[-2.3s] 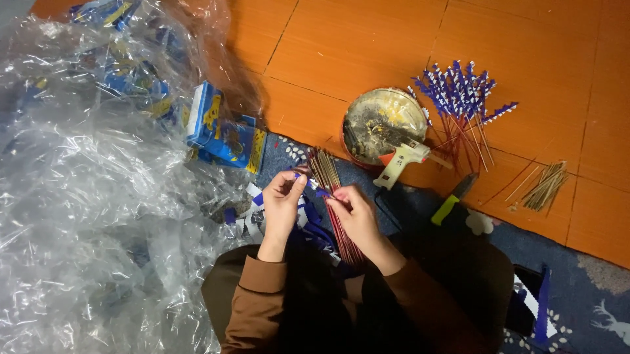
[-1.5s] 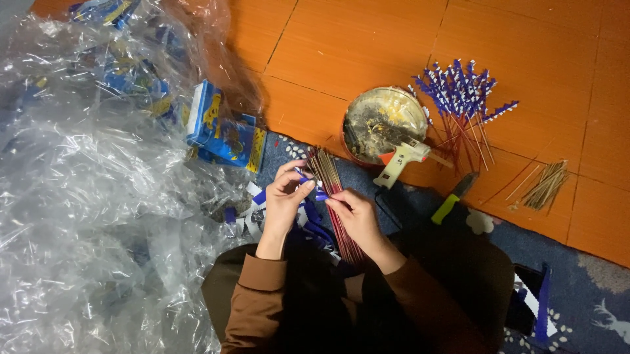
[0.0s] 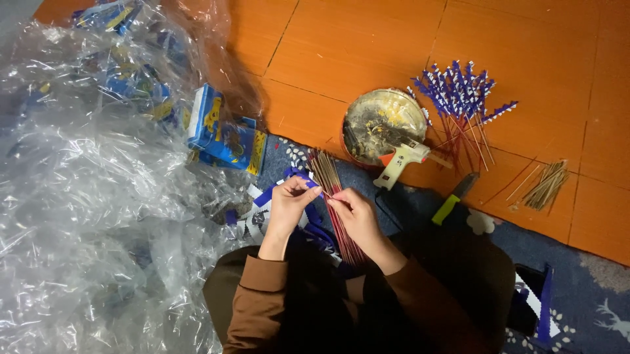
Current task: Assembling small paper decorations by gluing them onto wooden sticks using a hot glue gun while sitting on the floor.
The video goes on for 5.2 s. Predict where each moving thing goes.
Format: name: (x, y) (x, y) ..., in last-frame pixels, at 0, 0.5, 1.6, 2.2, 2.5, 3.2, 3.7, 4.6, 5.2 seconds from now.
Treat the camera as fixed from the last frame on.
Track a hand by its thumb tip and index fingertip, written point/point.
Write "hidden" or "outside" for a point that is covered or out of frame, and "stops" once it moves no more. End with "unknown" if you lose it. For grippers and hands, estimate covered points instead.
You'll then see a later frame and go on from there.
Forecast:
hot glue gun: (402, 153) (402, 153) (405, 153) (366, 205) (362, 205) (361, 198) (393, 185) (365, 201) (408, 168)
thin stick with blue-white paper frill: (319, 190) (319, 190) (312, 187) (301, 181) stops
left hand: (322, 188)/(314, 192) (320, 185)/(312, 190) (307, 184)/(304, 183) (290, 173)/(290, 176) (292, 173)/(292, 176) stops
right hand: (327, 202)/(331, 199) (328, 200)/(329, 197) (390, 166)/(399, 169) (360, 221)/(362, 225) (349, 222)/(353, 209) (350, 219)/(355, 201) (380, 191)/(377, 187) (355, 222)/(358, 205) (397, 171)/(399, 170)

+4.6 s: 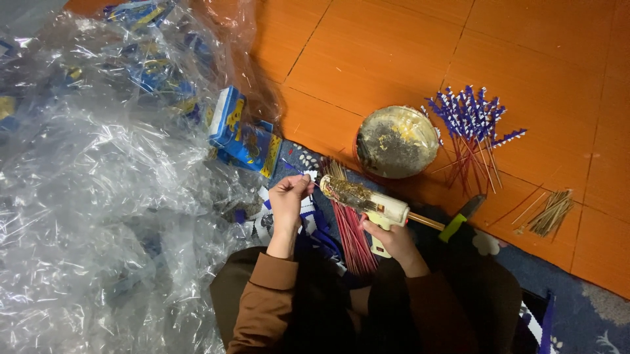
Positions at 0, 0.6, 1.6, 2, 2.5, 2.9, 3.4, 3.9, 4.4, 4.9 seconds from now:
hot glue gun: (374, 206) (415, 178) (418, 161) stops
thin stick with blue-white paper frill: (312, 183) (313, 180) (332, 193) (329, 196) (332, 205) (376, 186) (364, 183) (363, 182) (370, 185) (390, 181)
blue and white paper strip: hidden hidden hidden hidden hidden hidden (298, 201) (318, 191) (336, 195) (369, 204)
left hand: (307, 175)/(306, 180) (308, 175)/(307, 179) (320, 182)/(320, 180) (323, 183)/(324, 182) (328, 190)/(330, 196) (317, 200)/(317, 203) (307, 213)/(305, 209) (315, 194)/(311, 196) (329, 195)/(329, 200) (331, 203)/(324, 203)
right hand: (361, 227)/(365, 210) (404, 182)/(405, 182) (344, 211)/(341, 208) (347, 215)/(337, 215) (343, 219)/(338, 225) (378, 195)/(368, 197) (368, 197)/(359, 198) (359, 200)/(354, 200) (346, 203)/(353, 194) (363, 195)/(369, 183)

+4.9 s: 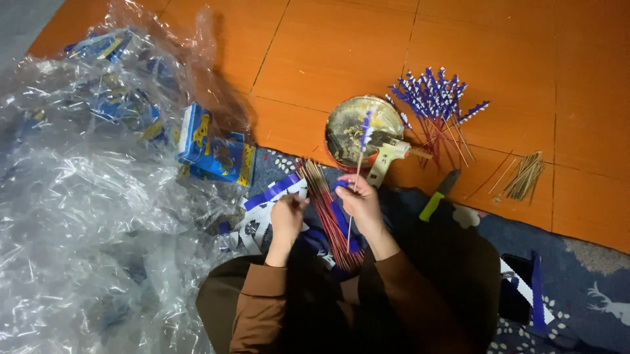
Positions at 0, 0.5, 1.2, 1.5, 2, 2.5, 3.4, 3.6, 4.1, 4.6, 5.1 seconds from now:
thin stick with blue-white paper frill: (358, 172) (316, 193) (310, 185) (307, 189) (304, 187) (306, 190) (308, 190) (308, 191) (309, 194) stops
blue and white paper strip: (342, 197) (319, 210) (304, 202) (300, 198) (300, 200) (306, 201) (307, 201) (306, 202) stops
left hand: (309, 201)/(302, 202) (328, 202)/(323, 199) (305, 189)/(302, 186) (298, 186)/(292, 181) (302, 187)/(299, 185) (310, 194)/(305, 191) stops
right hand: (335, 189)/(339, 177) (320, 210)/(326, 175) (327, 201)/(318, 191) (324, 204)/(313, 195) (319, 203)/(305, 185) (325, 201)/(305, 190) (319, 202)/(309, 191) (319, 205)/(311, 193) stops

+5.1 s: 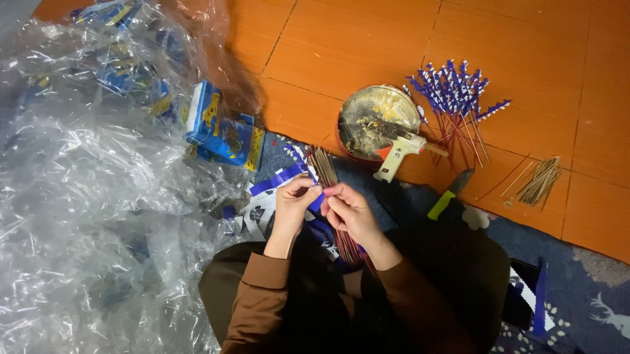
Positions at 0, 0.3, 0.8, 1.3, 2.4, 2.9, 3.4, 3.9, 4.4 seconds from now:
hot glue gun: (400, 144) (400, 144) (400, 144) (400, 144) (400, 144) (410, 142) (387, 193) (369, 207) (377, 194)
blue and white paper strip: (317, 201) (317, 192) (316, 194) (318, 191) (317, 179) (315, 181) (309, 177) stops
left hand: (322, 188)/(318, 188) (316, 181)/(313, 185) (314, 179)/(310, 184) (325, 188)/(320, 181) (312, 181)/(310, 180) (309, 179)/(308, 179) (303, 177)/(303, 178) stops
right hand: (331, 198)/(323, 191) (323, 199)/(324, 195) (327, 198)/(323, 195) (326, 198)/(327, 197) (337, 189)/(334, 188) (392, 156)/(399, 157) (372, 207)/(374, 204) (356, 227)/(358, 222) (361, 208)/(365, 205)

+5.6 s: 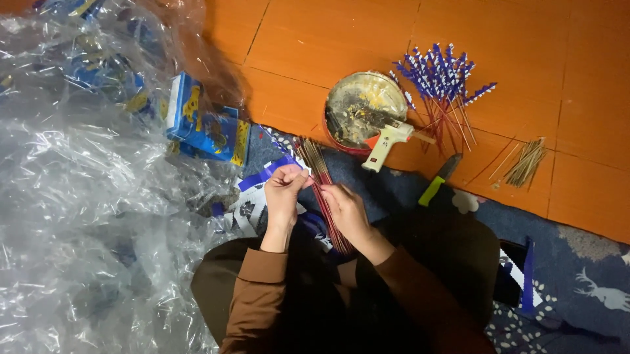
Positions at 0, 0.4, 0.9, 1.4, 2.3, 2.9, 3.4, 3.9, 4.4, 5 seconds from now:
thin stick with blue-white paper frill: (309, 175) (312, 178) (323, 141) (425, 111) hidden hidden hidden hidden hidden hidden
blue and white paper strip: (306, 172) (305, 172) (300, 125) hidden hidden hidden hidden hidden hidden hidden
long blue paper strip: (344, 211) (344, 211) (344, 211) (344, 211) (330, 165) (326, 201) (300, 210) (297, 206) (283, 194) (278, 196)
thin red wooden stick: hidden hidden hidden hidden hidden hidden hidden (326, 189) (312, 177) (297, 189)
left hand: (304, 171)/(299, 171) (309, 172)/(296, 163) (309, 171)/(287, 155) (319, 189)/(321, 186) (308, 167)/(307, 167) (299, 199)/(304, 194) (295, 192)/(288, 185) (285, 186)/(287, 189) (269, 180)/(268, 178) (266, 181)/(263, 178)
right hand: (320, 193)/(318, 188) (322, 191)/(320, 189) (356, 172)/(353, 171) (399, 147)/(405, 135) (349, 176)/(352, 172) (312, 187)/(311, 196) (311, 208)/(310, 211) (324, 192)/(326, 191) (325, 187)/(316, 180) (315, 198)/(302, 193)

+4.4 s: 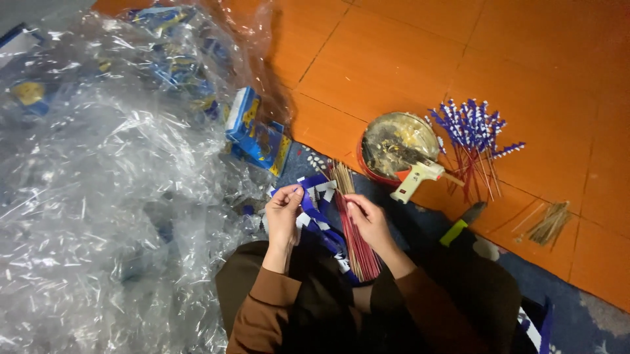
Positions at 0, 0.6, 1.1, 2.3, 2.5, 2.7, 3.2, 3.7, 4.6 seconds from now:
long blue paper strip: (312, 205) (308, 205) (322, 207) (331, 212) (329, 212) (318, 208) (320, 214) (321, 214) (325, 212)
thin red wooden stick: (341, 195) (327, 202) (327, 201) (336, 208) stops
left hand: (300, 191)/(299, 188) (298, 189)/(296, 187) (314, 196)/(312, 194) (324, 204)/(320, 202) (323, 203)/(323, 202) (304, 192)/(302, 193) (311, 196)/(307, 199) (319, 197)/(313, 198) (318, 197)/(314, 198)
right hand: (350, 206)/(344, 198) (342, 212)/(331, 205) (337, 209)/(323, 196) (342, 212)/(330, 205) (339, 212)/(329, 207) (333, 217)/(338, 208) (338, 213)/(340, 213) (337, 214)/(336, 215) (337, 212)/(338, 209)

